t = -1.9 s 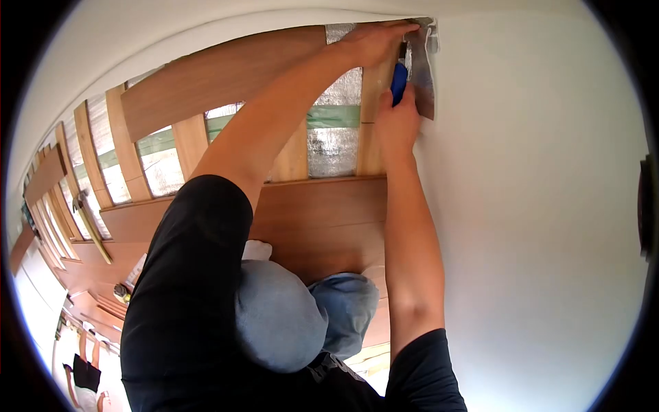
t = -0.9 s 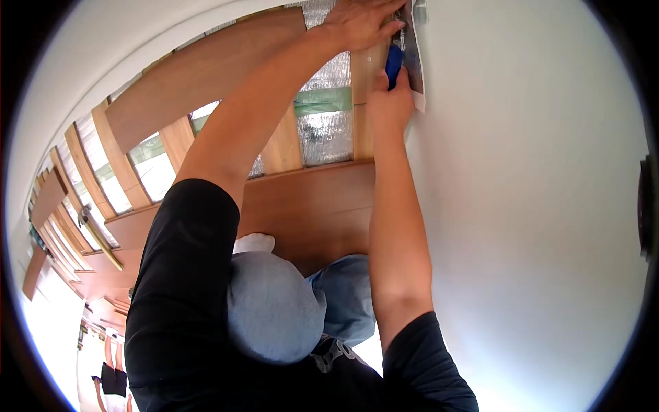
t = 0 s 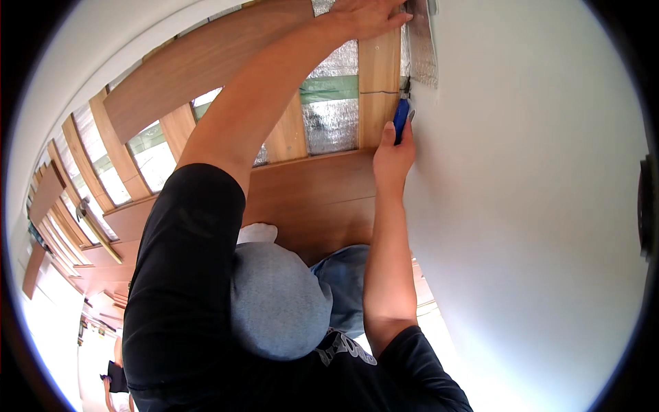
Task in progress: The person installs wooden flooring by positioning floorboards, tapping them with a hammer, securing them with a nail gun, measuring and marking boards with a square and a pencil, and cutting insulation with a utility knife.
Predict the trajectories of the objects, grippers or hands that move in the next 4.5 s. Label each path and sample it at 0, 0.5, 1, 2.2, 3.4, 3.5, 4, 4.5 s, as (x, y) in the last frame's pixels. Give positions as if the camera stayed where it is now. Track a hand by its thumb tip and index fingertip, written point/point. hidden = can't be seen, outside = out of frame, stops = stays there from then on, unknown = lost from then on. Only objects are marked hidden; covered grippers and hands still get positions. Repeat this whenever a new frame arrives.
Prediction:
blue utility knife: (402, 111) (384, 183) (377, 194) stops
strip of silver foil insulation: (423, 49) (423, 49) outside (403, 35) (409, 304) (404, 305) (395, 308) (395, 308)
left hand: (408, 17)/outside (392, 24)/outside (389, 32)/(400, 7) (392, 25)/(399, 4) (383, 137)/(398, 129) (388, 132)/(402, 121) (386, 142)/(407, 129) (336, 131)/(347, 112)
right hand: (391, 123)/(402, 116) (372, 196)/(386, 190) (393, 23)/(419, 2) (433, 39)/(438, 27) (416, 311)/(425, 314) (405, 298)/(418, 294) (370, 279)/(394, 271) (370, 282)/(393, 273)

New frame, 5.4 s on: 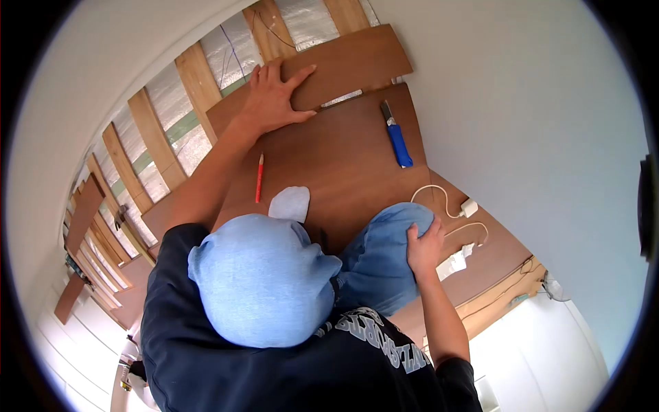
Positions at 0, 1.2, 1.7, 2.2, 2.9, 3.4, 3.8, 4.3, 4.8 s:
strip of silver foil insulation: (455, 262) (455, 262) (455, 262) (455, 262) (431, 274) (411, 324) (359, 372) hidden hidden
red pencil: (259, 178) (259, 178) (259, 178) (255, 178) (251, 171) (230, 158) (240, 176) (258, 207) (288, 254)
left hand: (309, 111)/(313, 67) (320, 109)/(323, 76) (334, 142)/(337, 118) (272, 205)/(274, 196) (255, 186)/(250, 173) (252, 163)/(250, 150) (276, 157)/(273, 144) (227, 229)/(230, 213) (296, 276)/(305, 261)
right hand: (414, 227)/(437, 215) (413, 223)/(436, 211) (415, 231)/(434, 217) (424, 251)/(425, 241) (435, 266)/(436, 265) (404, 326)/(400, 326) (365, 372)/(359, 374) (423, 299)/(431, 295) (305, 265)/(296, 246)

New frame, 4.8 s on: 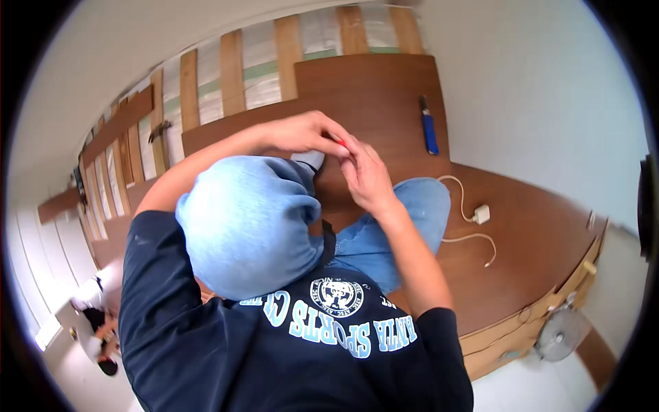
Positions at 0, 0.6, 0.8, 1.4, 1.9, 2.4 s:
red pencil: (339, 141) (427, 151) (428, 141) (424, 140) (419, 154) (421, 66)
left hand: (343, 150)/(353, 148) (353, 55)/(353, 51) (356, 56)/(353, 53) (354, 59)/(354, 55) (301, 53)/(302, 47) (314, 62)/(310, 60)
right hand: (348, 158)/(349, 135) (420, 161)/(420, 153) (422, 153)/(422, 147) (421, 155)/(422, 150) (423, 167)/(425, 165) (434, 66)/(427, 62)

